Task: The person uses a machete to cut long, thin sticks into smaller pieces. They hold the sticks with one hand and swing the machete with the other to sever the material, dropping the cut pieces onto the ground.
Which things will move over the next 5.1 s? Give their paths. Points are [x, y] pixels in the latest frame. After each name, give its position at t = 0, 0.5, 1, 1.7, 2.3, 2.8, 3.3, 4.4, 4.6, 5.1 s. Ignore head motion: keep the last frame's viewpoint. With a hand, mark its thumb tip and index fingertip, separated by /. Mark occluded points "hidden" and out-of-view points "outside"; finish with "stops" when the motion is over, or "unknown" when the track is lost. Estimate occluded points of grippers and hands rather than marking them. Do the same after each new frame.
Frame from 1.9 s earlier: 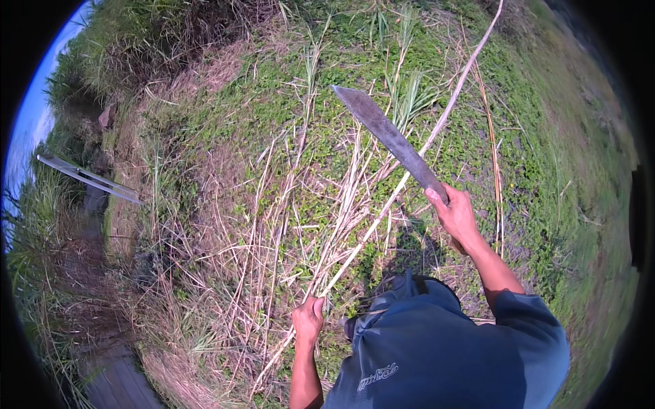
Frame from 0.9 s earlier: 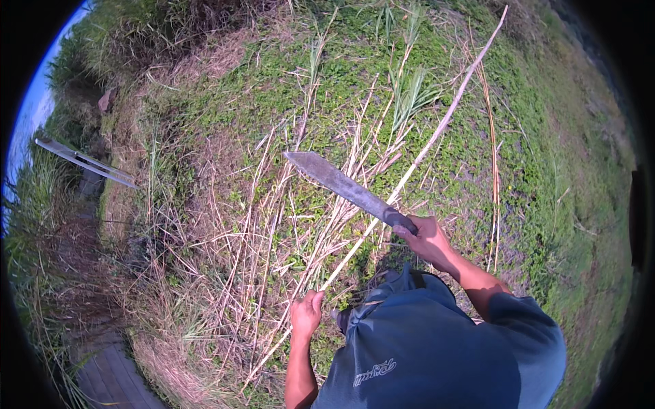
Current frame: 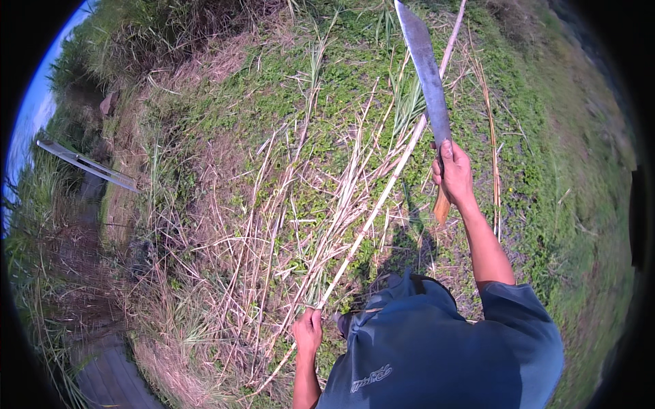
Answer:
machete with wooden handle: [436, 107] [431, 108] [427, 129] [409, 124] [430, 94] [406, 127] [372, 198] [364, 205] [390, 165] [436, 131]
thin pale cane stalk: [375, 213] [393, 200] [414, 206] [399, 202] [396, 207] [396, 216] [381, 226] [392, 198] [387, 200] [394, 201]
left hand: [317, 310]/[315, 319] [339, 326]/[340, 326] [361, 311]/[357, 316] [350, 299]/[348, 303] [346, 294]/[340, 290] [347, 290]/[341, 286] [349, 280]/[345, 275] [319, 287]/[315, 307] [320, 284]/[316, 303] [319, 288]/[312, 308]
right hand: [442, 142]/[434, 153] [458, 130]/[463, 150] [461, 158]/[466, 179] [441, 151]/[448, 166] [448, 130]/[448, 155] [437, 164]/[446, 181] [404, 219]/[413, 228] [407, 224]/[412, 232] [430, 193]/[435, 207] [458, 171]/[447, 189]

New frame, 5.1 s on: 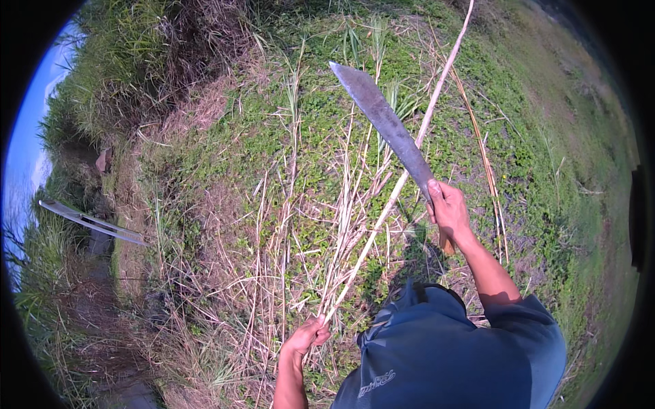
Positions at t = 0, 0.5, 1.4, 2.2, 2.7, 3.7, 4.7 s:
machete with wooden handle: [403, 146] [346, 234] [395, 147] [448, 74] [456, 86] [379, 176] [412, 206]
thin pale cane stalk: [381, 220] [382, 219] [370, 218] [390, 208] [382, 196] [362, 264] [355, 254]
left hand: [323, 314]/[319, 333] [325, 312]/[318, 331] [325, 320]/[326, 330] [320, 314]/[319, 335] [310, 311]/[307, 331] [347, 322]/[343, 334] [352, 273]/[351, 281]
right hand: [431, 180]/[426, 199] [391, 247]/[400, 252] [423, 175]/[429, 197] [461, 94]/[461, 115] [470, 111]/[468, 131] [412, 195]/[425, 208] [445, 229]/[457, 226]

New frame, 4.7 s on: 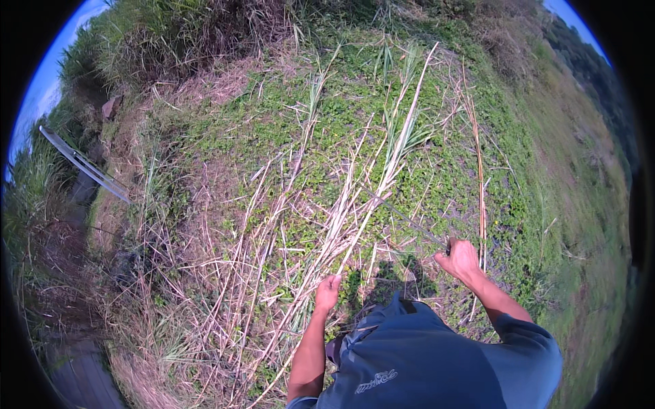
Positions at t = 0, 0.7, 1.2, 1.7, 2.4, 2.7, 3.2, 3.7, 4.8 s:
machete with wooden handle: [414, 224] [409, 216] [406, 211] [404, 204] [422, 194] [434, 190] [410, 106] [438, 173] [414, 242]
thin pale cane stalk: [346, 259] [362, 271] [342, 297] [345, 284] [324, 295] [327, 339] [299, 350] [304, 334] [342, 248]
left hand: [339, 276]/[336, 285] [360, 268]/[356, 277] [345, 293]/[338, 305] [354, 271]/[344, 288] [335, 279]/[331, 298] [371, 274]/[369, 287] [320, 320]/[315, 323] [314, 323]/[311, 322] [305, 324]/[301, 334]
right hand: [441, 252]/[453, 251] [450, 237]/[455, 236] [427, 244]/[436, 245] [421, 222]/[425, 225] [411, 228]/[413, 237] [406, 205]/[405, 204] [392, 115]/[388, 121] [411, 164]/[404, 170] [380, 268]/[381, 272]

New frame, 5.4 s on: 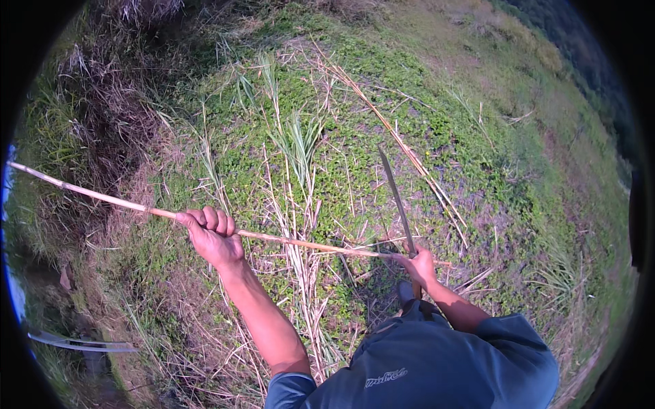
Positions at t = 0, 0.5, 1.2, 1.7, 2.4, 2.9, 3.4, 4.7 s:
machete with wooden handle: [400, 210] [485, 293] [470, 205] [456, 176] [417, 295] [458, 319] [399, 326] [229, 301]
thin pale cane stalk: [233, 231] [358, 181] [390, 119] [394, 126] stops
thick cane stalk with dry sheaths: hidden hidden hidden hidden [299, 312] [299, 312] [299, 332] [261, 391]
left hand: [176, 215]/[200, 224] [341, 164]/[354, 170] [352, 268]/[356, 267] [366, 403]/[368, 407] [350, 374]/[355, 377] [320, 335]/[315, 334] [310, 353]/[308, 353] outside
right hand: [395, 257]/[405, 246] [466, 328]/[472, 330] [457, 229]/[462, 233] [446, 186]/[452, 193] [433, 299]/[439, 298] [466, 342]/[471, 347] [409, 347]/[417, 349] [239, 324]/[244, 320]

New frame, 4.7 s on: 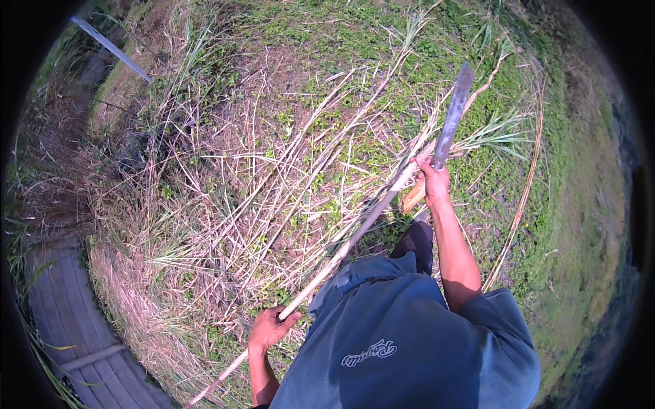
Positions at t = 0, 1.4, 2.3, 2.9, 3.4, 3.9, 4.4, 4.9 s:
machete with wooden handle: [445, 138] [356, 89] [377, 173] [329, 219] [302, 255] [377, 188] [389, 164] [330, 241]
thick cane stalk with dry sheaths: [356, 237] [295, 221] [300, 255] [314, 268] [312, 275] [332, 269] [341, 267] [342, 276]
left hand: [301, 315]/[290, 316] [237, 316]/[233, 325] [282, 275]/[273, 275] [310, 278]/[301, 279] [316, 271]/[310, 271] [327, 280]/[330, 289] [327, 290]/[330, 299] [333, 296]/[326, 294]
right hand: [418, 160]/[425, 163] [340, 157]/[356, 157] [391, 198]/[389, 199] [367, 230]/[377, 231] [342, 257]/[352, 261] [395, 213]/[400, 218] [404, 187]/[408, 188] [373, 261]/[373, 254]

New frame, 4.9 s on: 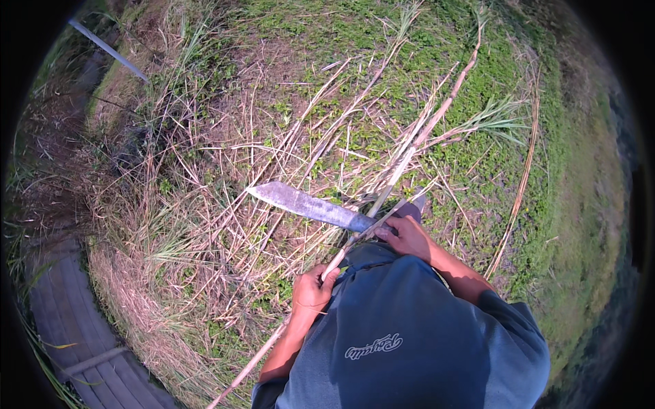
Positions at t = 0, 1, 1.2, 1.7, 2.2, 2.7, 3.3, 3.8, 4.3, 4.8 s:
machete with wooden handle: [333, 214] [383, 166] [340, 211] [335, 203] [324, 217] [402, 141] [389, 134] [381, 161] [350, 190] [319, 184]
thick cane stalk with dry sheaths: [347, 246] [347, 242] [340, 245] [343, 224] [344, 234] [354, 224] [328, 240] [307, 240] [304, 257] [298, 253]
left hand: [338, 270]/[331, 270] [334, 271]/[325, 269] [332, 264]/[324, 265] [320, 255]/[315, 277] [324, 260]/[319, 279] [325, 265]/[320, 286] [284, 293]/[279, 302] [266, 288]/[252, 286] [282, 285]/[269, 285] [291, 270]/[279, 267]
right hand: [378, 232]/[377, 227] [407, 195]/[410, 200] [386, 222]/[392, 220] [373, 217]/[380, 217] [363, 227]/[365, 224] [387, 161]/[384, 168] [399, 156]/[399, 173] [398, 180]/[403, 186] [365, 203]/[375, 213] [344, 202]/[346, 215]

